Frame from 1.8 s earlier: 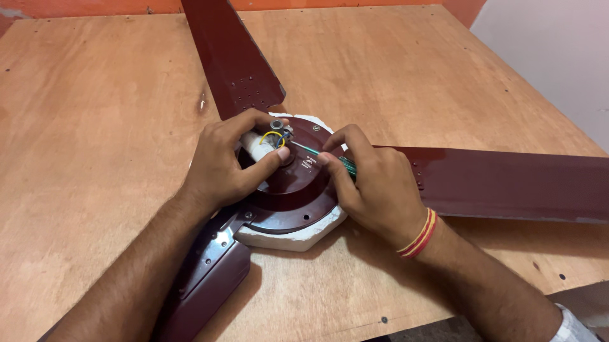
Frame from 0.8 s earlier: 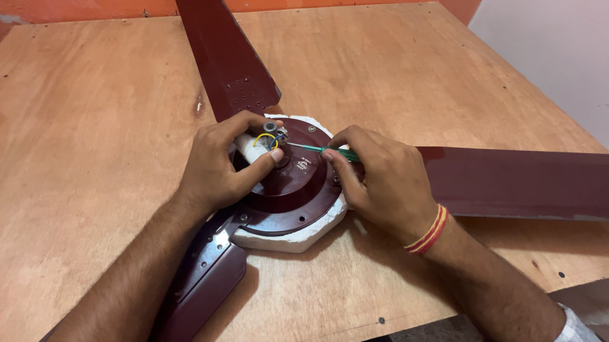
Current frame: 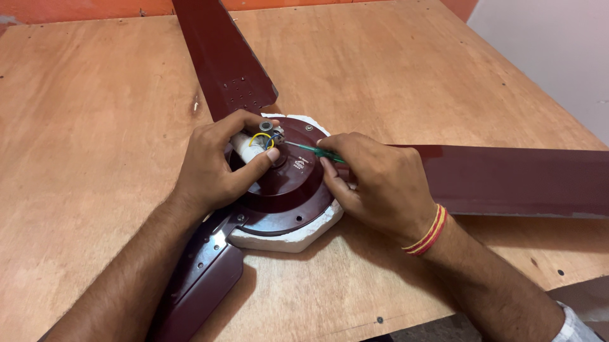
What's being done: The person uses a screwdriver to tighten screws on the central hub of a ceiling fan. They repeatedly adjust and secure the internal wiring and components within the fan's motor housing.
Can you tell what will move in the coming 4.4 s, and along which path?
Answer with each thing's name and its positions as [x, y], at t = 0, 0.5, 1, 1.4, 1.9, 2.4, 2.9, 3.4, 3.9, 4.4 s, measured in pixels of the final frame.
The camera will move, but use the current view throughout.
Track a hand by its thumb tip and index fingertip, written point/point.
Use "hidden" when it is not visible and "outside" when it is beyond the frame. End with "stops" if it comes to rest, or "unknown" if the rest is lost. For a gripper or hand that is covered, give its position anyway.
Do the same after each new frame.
green-handled screwdriver: [322, 153] [313, 150] [310, 150] [313, 150] [313, 158] [319, 153] [305, 149] [305, 149] [318, 156] [315, 159]
right hand: [321, 163]/[322, 145] [324, 166]/[322, 147] [323, 171]/[321, 150] [327, 164]/[320, 146] [315, 157]/[323, 157] [326, 167]/[325, 148] [321, 169]/[308, 152] [327, 165]/[313, 147] [314, 158]/[323, 145] [314, 169]/[321, 152]

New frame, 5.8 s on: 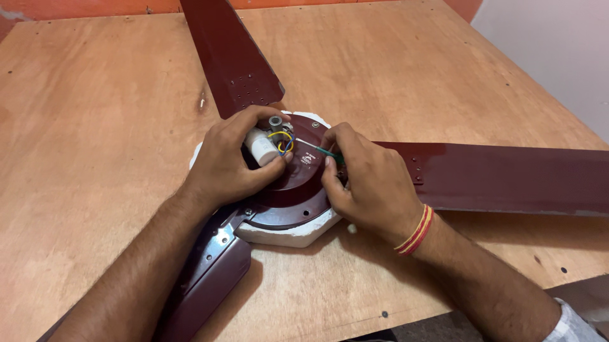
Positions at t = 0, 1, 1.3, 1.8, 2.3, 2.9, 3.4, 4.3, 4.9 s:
green-handled screwdriver: [325, 152] [307, 148] [305, 147] [312, 149] [315, 160] [316, 165] [319, 168] [317, 171] [319, 175]
left hand: [285, 158]/[282, 117] [288, 158]/[285, 118] [289, 159]/[285, 120] [290, 164]/[282, 117] [302, 173]/[299, 143] [295, 165]/[292, 153] [299, 167]/[294, 156] [295, 167]/[291, 161] [294, 173]/[293, 167]
right hand: [328, 161]/[331, 141] [320, 164]/[313, 148] [320, 164]/[312, 145] [320, 139]/[310, 148] [304, 166]/[315, 137] [506, 319]/[499, 319] outside outside outside

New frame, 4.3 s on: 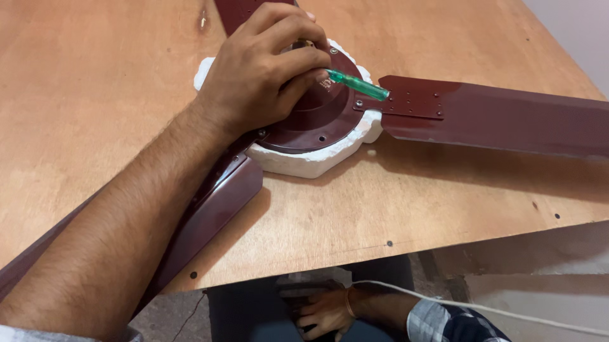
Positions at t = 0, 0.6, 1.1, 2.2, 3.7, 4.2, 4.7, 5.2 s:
green-handled screwdriver: [346, 81] [348, 86] hidden [345, 84] [353, 65] [356, 72] [351, 69] [356, 75]
right hand: outside/[304, 341] [336, 340]/[299, 324] [340, 337]/[299, 314] [319, 326]/[313, 302] [375, 107]/[367, 76] [375, 114]/[359, 85] [370, 101]/[364, 73] [374, 85]/[370, 69]

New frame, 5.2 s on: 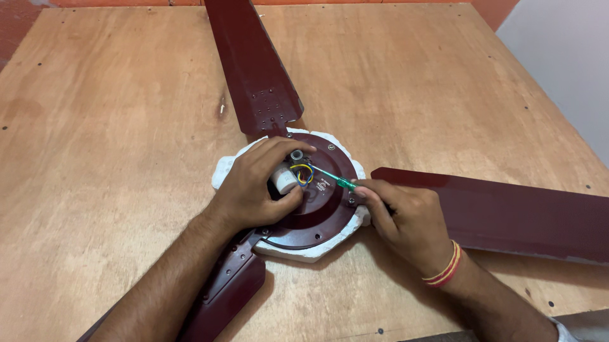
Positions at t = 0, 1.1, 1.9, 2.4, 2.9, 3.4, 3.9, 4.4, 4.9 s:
right hand: [358, 190]/[354, 177] [358, 201]/[354, 182] [350, 193]/[355, 170] [354, 202]/[350, 182] [355, 205]/[350, 186] [353, 217]/[343, 192] [356, 207]/[344, 186] [346, 197]/[348, 175] [346, 189]/[341, 171]

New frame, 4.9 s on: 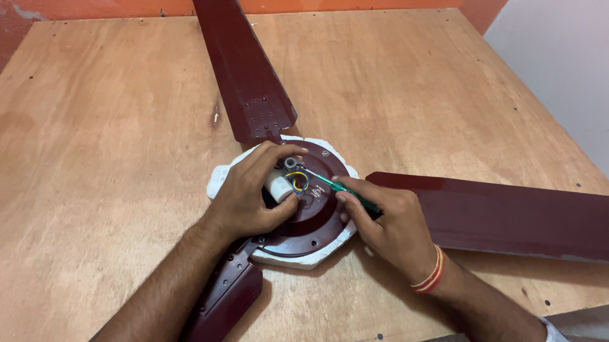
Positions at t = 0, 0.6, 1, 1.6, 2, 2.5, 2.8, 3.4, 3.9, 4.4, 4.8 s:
green-handled screwdriver: [341, 189] [337, 186] [311, 176] [341, 186] [341, 193] [335, 188] [330, 187] [345, 187] stops
left hand: [296, 198]/[302, 150] [299, 199]/[303, 148] [303, 199]/[299, 150] [291, 191]/[294, 147] [280, 192]/[293, 153] [287, 193]/[297, 157] [294, 193]/[294, 152] [296, 193]/[296, 147] [302, 202]/[290, 154] [270, 194]/[284, 152] [273, 191]/[286, 155]
right hand: [340, 196]/[334, 178] [337, 191]/[333, 179] [341, 210]/[317, 178] [350, 199]/[351, 183] [344, 205]/[348, 187] [359, 209]/[345, 192] [352, 202]/[339, 187] [350, 186]/[350, 182] [347, 193]/[348, 186] [347, 193]/[348, 184] [347, 193]/[348, 181]

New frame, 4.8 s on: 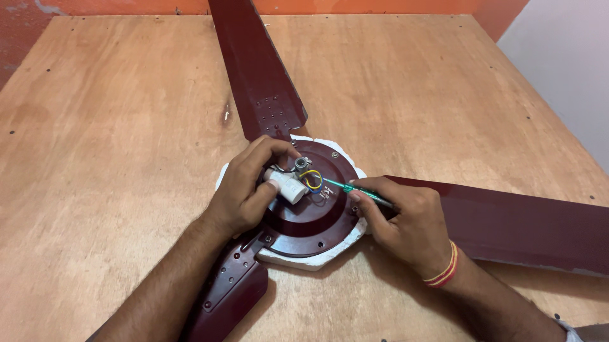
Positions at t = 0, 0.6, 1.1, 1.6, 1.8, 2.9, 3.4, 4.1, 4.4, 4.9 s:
green-handled screwdriver: [351, 189] [347, 186] [342, 190] [340, 187] [339, 186] [340, 187] [351, 183] [331, 180] [333, 177] [343, 186]
left hand: [278, 189]/[292, 154] [303, 196]/[302, 156] [302, 197]/[306, 154] [300, 196]/[306, 156] [300, 197]/[306, 157] [306, 197]/[306, 158] [304, 197]/[307, 157] [306, 195]/[307, 157] [308, 196]/[308, 157] [298, 194]/[308, 157]
right hand: [353, 194]/[354, 182] [351, 197]/[350, 174] [351, 201]/[348, 183] [352, 204]/[349, 186] [353, 205]/[349, 187] [350, 204]/[347, 182] [359, 176]/[352, 192] [361, 211]/[335, 184] [357, 199]/[342, 171] [350, 188]/[336, 180]

